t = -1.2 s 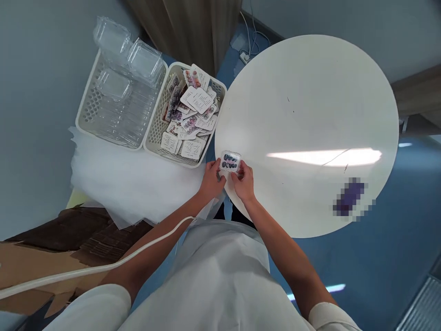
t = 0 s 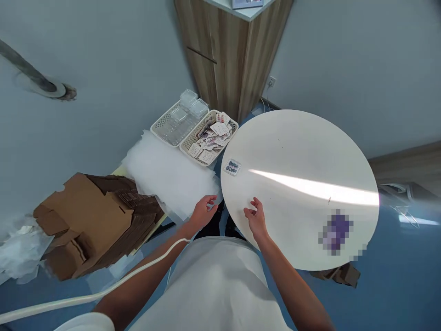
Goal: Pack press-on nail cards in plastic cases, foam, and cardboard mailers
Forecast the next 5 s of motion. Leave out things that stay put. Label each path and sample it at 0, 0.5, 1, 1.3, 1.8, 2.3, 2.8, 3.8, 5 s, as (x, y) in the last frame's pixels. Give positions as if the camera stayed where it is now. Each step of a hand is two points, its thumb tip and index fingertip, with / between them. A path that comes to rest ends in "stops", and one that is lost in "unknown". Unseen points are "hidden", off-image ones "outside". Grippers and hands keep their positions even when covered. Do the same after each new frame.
thin white foam sheet: (172, 177) (172, 177) (172, 177) (172, 177) (172, 177) (172, 177) (164, 171) (163, 180) (283, 192)
left hand: (217, 205)/(218, 197) (184, 231)/(187, 220) (152, 237)/(157, 224) (157, 217)/(159, 203) (168, 187)/(172, 180) (172, 192)/(172, 185) (172, 177)/(173, 174) (149, 202)/(152, 191) (262, 211)/(263, 202)
right hand: (247, 209)/(254, 199) (230, 229)/(232, 215) (181, 228)/(184, 217) (177, 216)/(174, 211) (177, 183)/(171, 174) (177, 169)/(181, 158) (177, 177)/(174, 168) (175, 179)/(167, 172) (305, 223)/(317, 209)

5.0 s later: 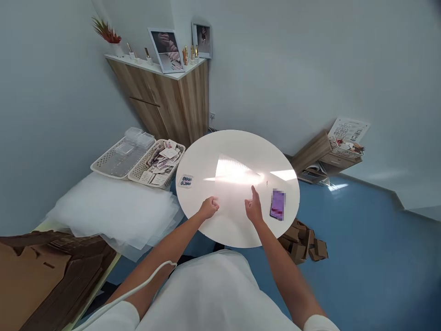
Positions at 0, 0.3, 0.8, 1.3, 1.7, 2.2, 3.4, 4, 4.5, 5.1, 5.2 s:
clear plastic case with dark press-on nails: (186, 181) (186, 181) (186, 181) (186, 181) (186, 181) hidden (235, 211) (236, 217) (232, 218) stops
thin white foam sheet: (233, 188) (235, 196) (229, 202) (231, 207) stops
left hand: (218, 208)/(218, 201) (220, 211)/(220, 205) (221, 211)/(220, 198) (221, 220)/(225, 203) (204, 205)/(202, 191) unknown
right hand: (248, 201)/(252, 188) (251, 206)/(254, 198) (244, 221)/(246, 206) (245, 218)/(244, 208) (232, 209)/(231, 202) (188, 191)/(193, 186) (238, 226)/(238, 217) (238, 233)/(237, 224) (236, 235)/(237, 225) (232, 244)/(232, 239) (230, 249)/(233, 237)

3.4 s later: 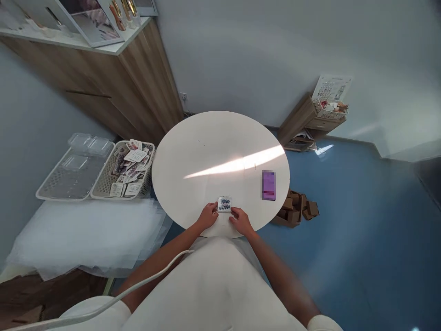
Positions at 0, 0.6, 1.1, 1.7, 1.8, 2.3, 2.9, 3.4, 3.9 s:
clear plastic case with dark press-on nails: (225, 204) (227, 210) (223, 213) (223, 213) (223, 213) (223, 213) (220, 215) (217, 223) (218, 217)
thin white foam sheet: (225, 195) (225, 195) (225, 195) (225, 195) (225, 195) (224, 196) (222, 200) stops
left hand: (215, 214)/(221, 203) (218, 221)/(220, 208) (217, 221)/(218, 208) (206, 231)/(209, 230) (206, 231)/(209, 230) (208, 212)/(206, 213) (212, 221)/(219, 215) (214, 231)/(216, 222) (215, 219)/(217, 215)
right hand: (231, 218)/(229, 208) (233, 224)/(230, 215) (231, 225)/(230, 215) (228, 236)/(227, 232) (227, 242)/(228, 229) (237, 217)/(236, 220) (228, 226)/(224, 217) (223, 231)/(222, 222) (224, 218)/(223, 215)

